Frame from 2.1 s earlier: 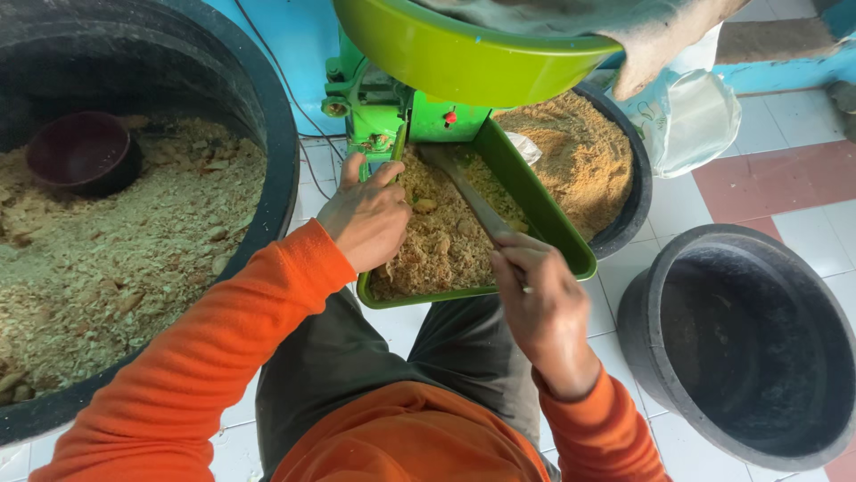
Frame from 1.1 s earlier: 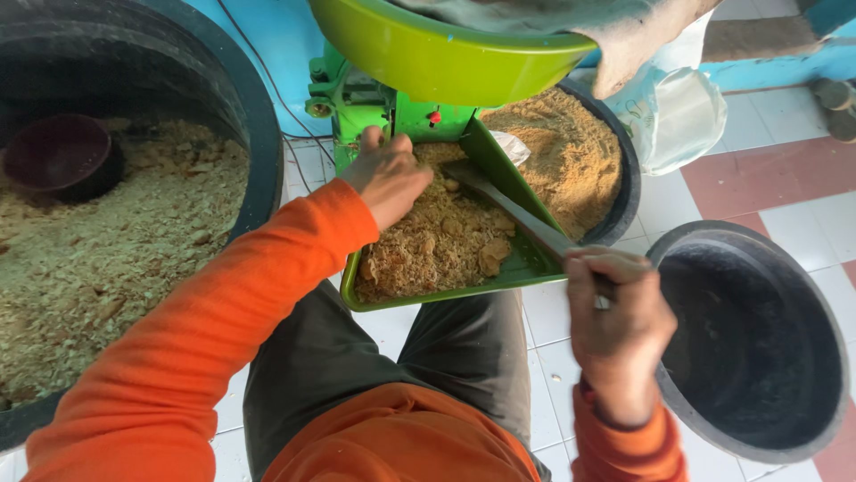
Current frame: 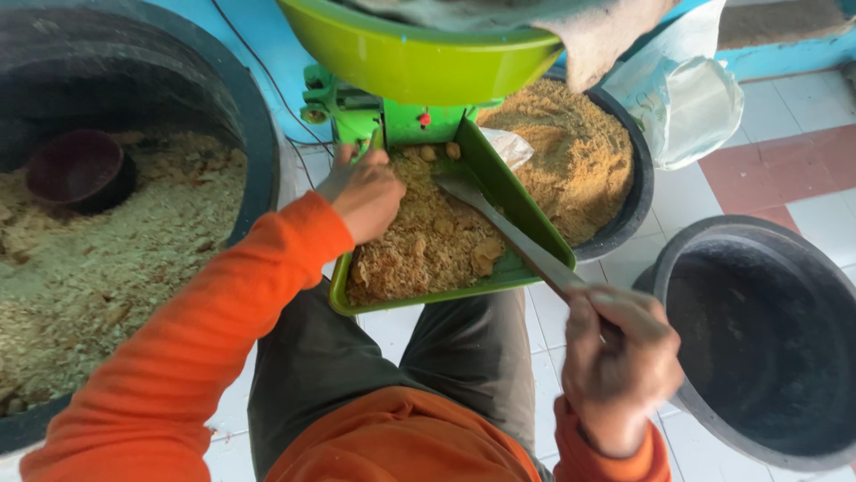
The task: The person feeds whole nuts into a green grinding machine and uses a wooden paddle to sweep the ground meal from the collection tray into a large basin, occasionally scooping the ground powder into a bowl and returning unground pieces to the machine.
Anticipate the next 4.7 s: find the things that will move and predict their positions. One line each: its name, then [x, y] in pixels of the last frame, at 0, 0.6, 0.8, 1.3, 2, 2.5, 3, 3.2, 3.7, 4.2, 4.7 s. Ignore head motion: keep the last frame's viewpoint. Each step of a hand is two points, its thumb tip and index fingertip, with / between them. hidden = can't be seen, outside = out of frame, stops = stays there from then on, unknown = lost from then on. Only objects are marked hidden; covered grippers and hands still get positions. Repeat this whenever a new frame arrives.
wooden paddle: [524, 248] [501, 215] [485, 232] [463, 212] [544, 241] [504, 214] [501, 212] [498, 204] [555, 235] [477, 193] [524, 236]
left hand: [383, 208]/[377, 213] [377, 224]/[365, 228] [382, 223]/[368, 230] [369, 218]/[369, 227] [403, 197]/[399, 202] [375, 212]/[370, 221] [374, 216]/[370, 225] [382, 213]/[388, 217] [406, 232]/[412, 226] [384, 200]/[387, 200] [391, 195]/[393, 202]
right hand: [570, 285]/[597, 285] [534, 249]/[547, 247] [525, 272]/[549, 274] [481, 262]/[495, 255] [620, 282]/[641, 280] [547, 252]/[571, 257] [529, 234]/[547, 237] [528, 233]/[542, 230] [634, 283]/[655, 277] [500, 243]/[513, 234] [582, 275]/[599, 276]

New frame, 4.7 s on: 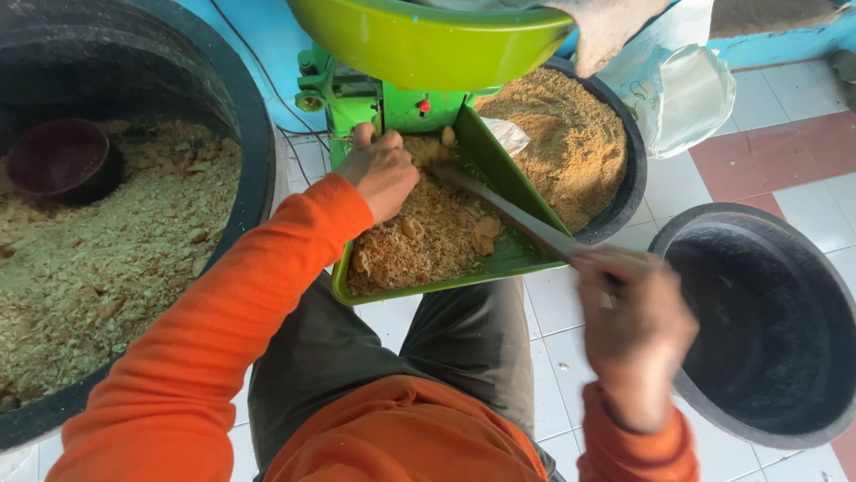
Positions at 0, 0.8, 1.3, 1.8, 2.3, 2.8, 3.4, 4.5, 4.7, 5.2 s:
wooden paddle: [527, 224] [478, 202] [490, 186] [524, 228] [524, 222] [656, 261] [654, 271] [503, 198] [463, 185] [457, 185]
small heap of coarse nut meal: [420, 234] [418, 230] [422, 224] [419, 227] [413, 227] [420, 266] [422, 249] [412, 219] stops
left hand: [389, 184]/[390, 191] [377, 195]/[381, 199] [377, 197]/[379, 201] [378, 192]/[374, 196] [372, 209]/[389, 201] [470, 261]/[497, 246] [467, 179]/[477, 180] [411, 227]/[403, 229] [409, 231]/[394, 229] [410, 236]/[397, 231]
right hand: [584, 261]/[602, 262] [499, 235]/[512, 228] [510, 232]/[524, 222] [580, 271]/[602, 273] [601, 268]/[629, 276] [828, 339]/[827, 348] [818, 338]/[816, 337] [565, 231]/[582, 234] [490, 231]/[505, 226] [508, 240]/[517, 237]

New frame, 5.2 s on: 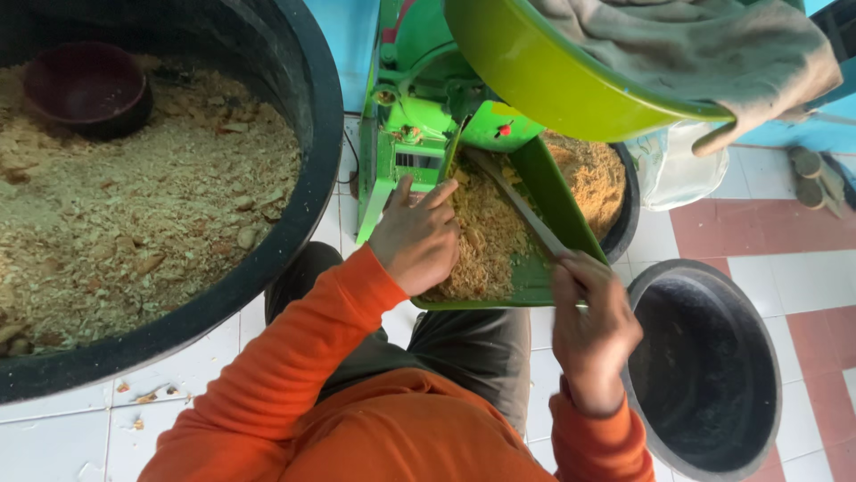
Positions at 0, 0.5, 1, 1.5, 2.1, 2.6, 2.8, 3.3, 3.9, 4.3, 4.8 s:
wooden paddle: [524, 212] [622, 275] [582, 247] [605, 272] [618, 290] [618, 293] [630, 300] [525, 246] [549, 226] [543, 256] [523, 246]
small heap of coarse nut meal: [484, 234] [489, 240] [492, 258] [477, 267] [462, 265] [461, 262] [461, 262] [457, 247] [465, 234] [464, 243] [461, 244]
small pale fragment: hidden hidden hidden hidden hidden [481, 234] [489, 228] [462, 219] [263, 349] [154, 421] hidden
left hand: [452, 246]/[438, 238] [463, 245]/[466, 243] [465, 250]/[471, 250] [475, 251]/[474, 250] [469, 243]/[475, 247] [484, 234]/[491, 229] [487, 225]/[492, 221] [456, 214]/[462, 204] [436, 239]/[454, 226] [140, 446]/[147, 403] [255, 356]/[261, 335]
right hand: [563, 272]/[575, 272] [710, 337]/[720, 343] [647, 305]/[657, 315] [686, 332]/[696, 344] [707, 358]/[720, 369] [710, 367]/[721, 382] [733, 379]/[737, 391] [549, 296]/[568, 293] [588, 289]/[603, 289] [605, 321]/[628, 314] [561, 291]/[589, 295]

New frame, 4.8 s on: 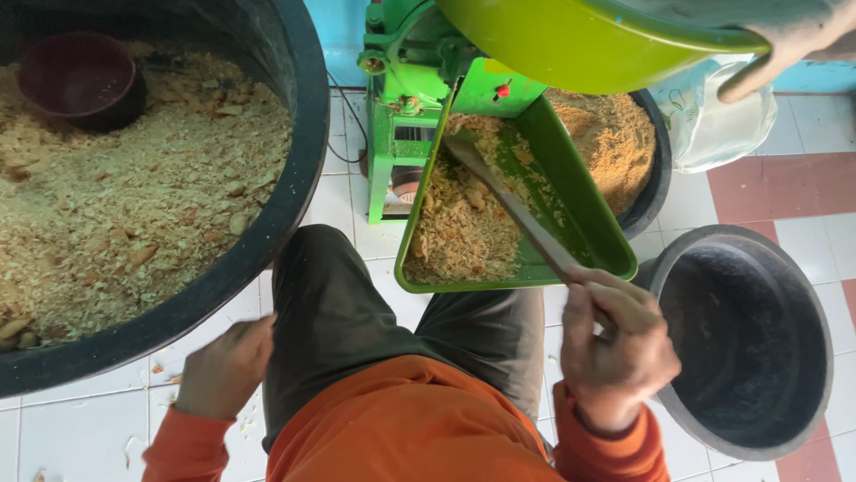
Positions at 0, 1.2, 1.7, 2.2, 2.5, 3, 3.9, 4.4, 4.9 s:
wooden paddle: [524, 221] [636, 267] [526, 221] [576, 231] [606, 262] [520, 228] [518, 203] [540, 216] [565, 206]
small heap of coarse nut meal: [463, 221] [472, 217] [475, 214] [480, 231] [478, 231] [467, 222] [481, 212] [483, 216] [490, 215]
left hand: [266, 340]/[271, 320] [446, 175]/[439, 177] [430, 232]/[423, 230] [453, 208]/[448, 208] [448, 198]/[453, 198] [425, 200]/[433, 186] [446, 239]/[449, 223] [447, 224]/[450, 212] [453, 237]/[448, 224]
right hand: [568, 269]/[597, 273] [755, 346]/[774, 354] [561, 295]/[591, 292] [652, 283]/[673, 298] [729, 343]/[745, 349] [555, 303]/[580, 301] [535, 271]/[556, 268] [559, 275]/[578, 277] [597, 275]/[615, 278]

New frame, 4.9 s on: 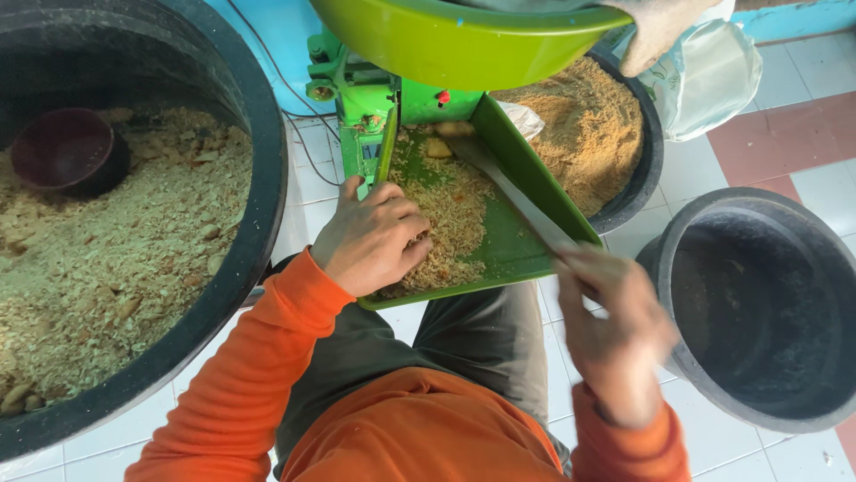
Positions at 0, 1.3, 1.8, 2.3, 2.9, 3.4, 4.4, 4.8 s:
wooden paddle: [519, 201] [485, 229] [467, 205] [487, 206] [534, 212] [488, 170] [339, 112] [344, 141]
small heap of coarse nut meal: [447, 221] [432, 219] [438, 216] [445, 210] [445, 223] [438, 234] [438, 181] [447, 177]
left hand: [426, 246]/[420, 233] [376, 262]/[364, 274] [407, 271]/[400, 272] [416, 278]/[432, 274] [429, 201]/[441, 173] [464, 188]/[458, 172] [408, 168]/[406, 142] [407, 183]/[412, 156]
right hand: [563, 265]/[578, 266] [545, 294]/[570, 295] [499, 268]/[517, 266] [504, 257]/[522, 256] [575, 265]/[600, 265] [559, 254]/[553, 217] [446, 228]/[449, 249] [471, 235]/[489, 252]

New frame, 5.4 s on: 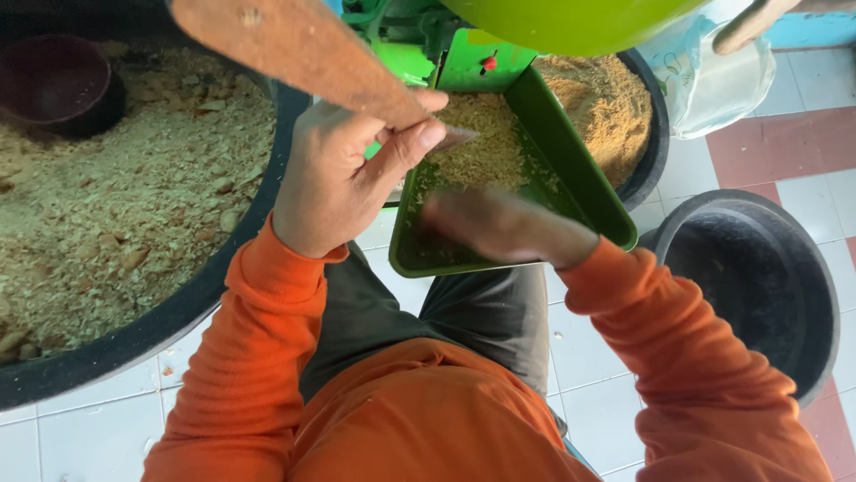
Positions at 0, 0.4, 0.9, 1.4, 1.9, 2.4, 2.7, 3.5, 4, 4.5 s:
wooden paddle: [350, 76] [342, 101] [347, 123] [357, 139] [319, 125] [392, 113] [514, 119] [582, 162] [590, 190] [500, 176]
small heap of coarse nut meal: [479, 147] [458, 147] [470, 145] [467, 135] [466, 108] [477, 110] [477, 110] [481, 114] [486, 102] [501, 111]
left hand: [434, 131]/[434, 108] [438, 138]/[441, 107] [436, 151]/[435, 127] [437, 160]/[433, 136] [413, 147]/[415, 116] [444, 135]/[441, 119] [487, 155]/[486, 131] [445, 175]/[435, 177] [431, 170]/[419, 174] [426, 190]/[421, 190]
right hand: [442, 214]/[442, 222] [452, 181]/[454, 170] [500, 169]/[493, 153] [496, 148]/[495, 138] [464, 187]/[452, 157] [514, 229]/[481, 202] [552, 151]/[551, 114] [634, 198]/[687, 207] [623, 235]/[679, 245] [521, 255]/[554, 252]

